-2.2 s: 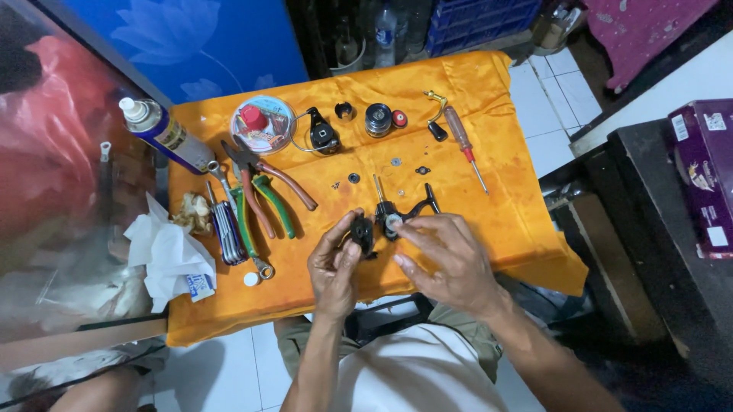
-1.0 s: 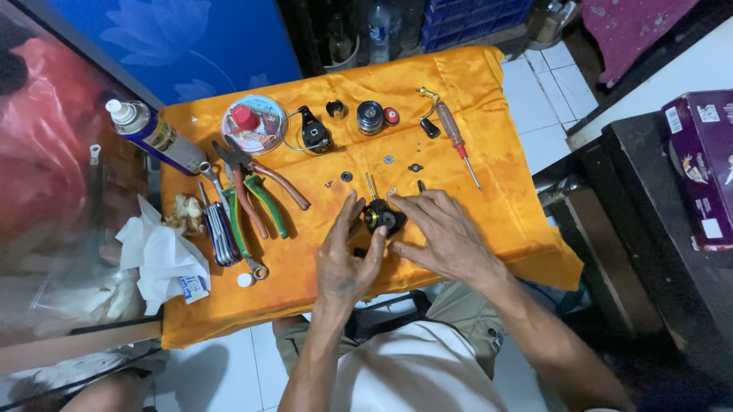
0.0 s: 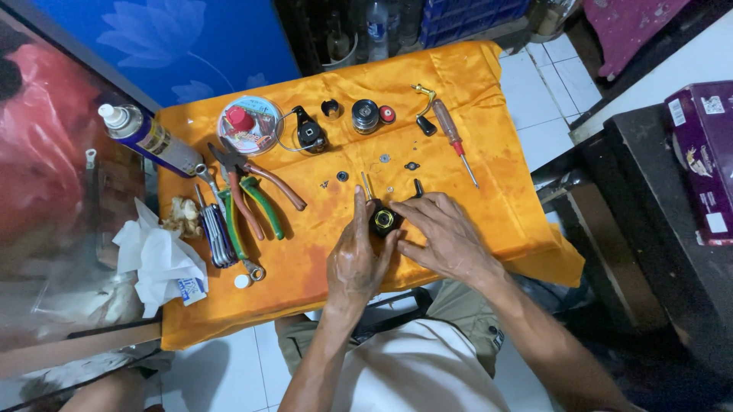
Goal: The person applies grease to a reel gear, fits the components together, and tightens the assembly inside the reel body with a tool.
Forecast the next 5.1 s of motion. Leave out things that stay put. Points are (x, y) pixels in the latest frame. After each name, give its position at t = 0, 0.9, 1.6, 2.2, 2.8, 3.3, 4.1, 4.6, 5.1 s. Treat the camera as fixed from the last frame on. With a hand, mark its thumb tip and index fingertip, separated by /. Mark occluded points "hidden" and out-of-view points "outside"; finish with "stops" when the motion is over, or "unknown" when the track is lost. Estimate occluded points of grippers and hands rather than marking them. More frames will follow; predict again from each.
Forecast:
left hand: (398, 231)/(357, 188) (361, 238)/(331, 181) (378, 226)/(340, 180) (380, 228)/(341, 180) (395, 233)/(371, 188) (397, 240)/(373, 198) (406, 242)/(381, 201) (401, 242)/(381, 204) (389, 238)/(378, 202)
right hand: (397, 248)/(392, 210) (386, 237)/(388, 207) (383, 238)/(392, 210) (382, 245)/(391, 211) (378, 239)/(391, 204) (382, 247)/(395, 218) (389, 257)/(398, 221) (391, 254)/(399, 222) (394, 253)/(391, 221)

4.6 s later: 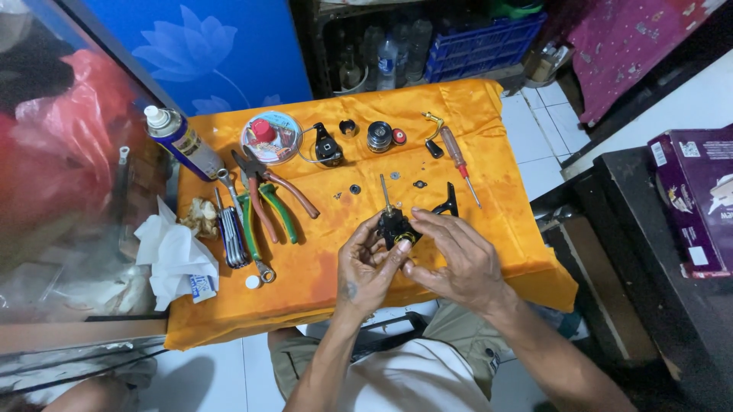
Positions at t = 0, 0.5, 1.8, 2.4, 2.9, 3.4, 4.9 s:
left hand: (409, 245)/(392, 211) (398, 241)/(389, 209) (392, 244)/(388, 216) (383, 233)/(385, 218) (399, 236)/(390, 216) (403, 240)/(393, 219) (366, 217)/(386, 207)
right hand: (400, 254)/(410, 224) (403, 253)/(403, 223) (403, 251)/(403, 223) (404, 247)/(401, 214) (407, 240)/(404, 212) (410, 237)/(406, 216) (402, 256)/(395, 216)

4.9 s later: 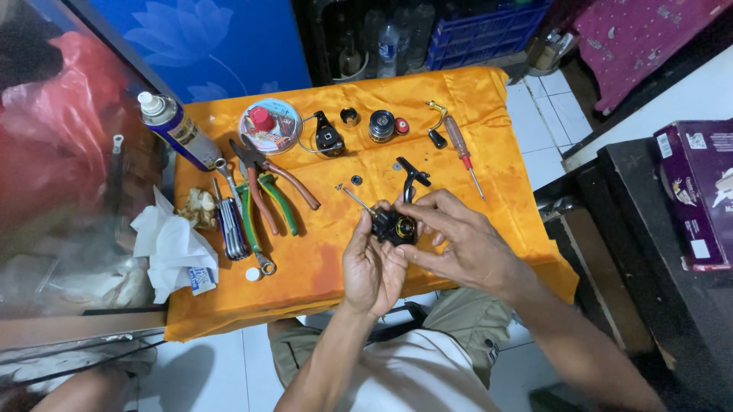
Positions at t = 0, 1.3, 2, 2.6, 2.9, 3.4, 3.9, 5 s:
black fishing reel body with shaft and foot: (393, 224) (386, 228) (393, 228) (386, 226) (383, 226) (383, 229) (382, 230) (377, 222)
black reel side cover with gold ring: (402, 229) (392, 229) (405, 227) (423, 217) (422, 224) (402, 234) (400, 232) (396, 258)
left hand: (367, 210)/(388, 200) (359, 210)/(383, 200) (368, 210)/(389, 202) (353, 207)/(381, 200) (349, 209)/(377, 201) (356, 210)/(379, 201) (354, 210)/(382, 200) (352, 210)/(372, 205)
right hand: (404, 251)/(397, 210) (403, 253)/(387, 212) (413, 251)/(406, 208) (426, 240)/(414, 196) (425, 248)/(416, 202) (405, 255)/(400, 213) (400, 250)/(397, 210) (400, 275)/(392, 238)

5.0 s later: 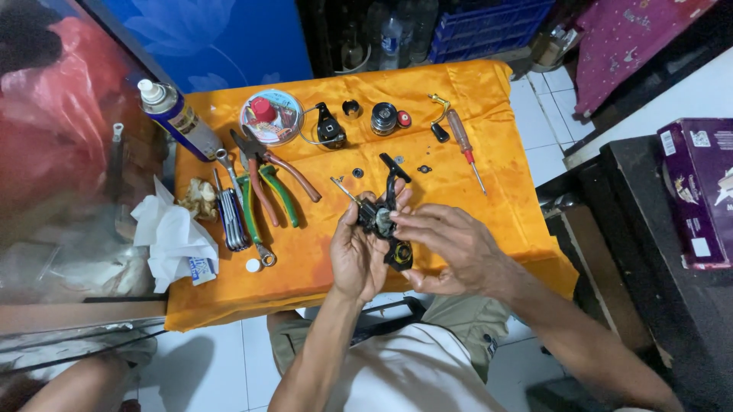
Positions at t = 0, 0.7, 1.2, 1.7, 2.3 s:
black reel side cover with gold ring: (399, 254) (419, 211) (401, 234) (401, 233) (396, 228)
left hand: (355, 205)/(375, 200) (371, 219)/(369, 203) (359, 210)/(378, 202) (352, 216)/(375, 205) (351, 220)/(378, 214)
right hand: (403, 271)/(395, 234) (439, 220)/(412, 210) (410, 231)/(406, 210) (397, 251)/(407, 221) (388, 241)/(399, 208)

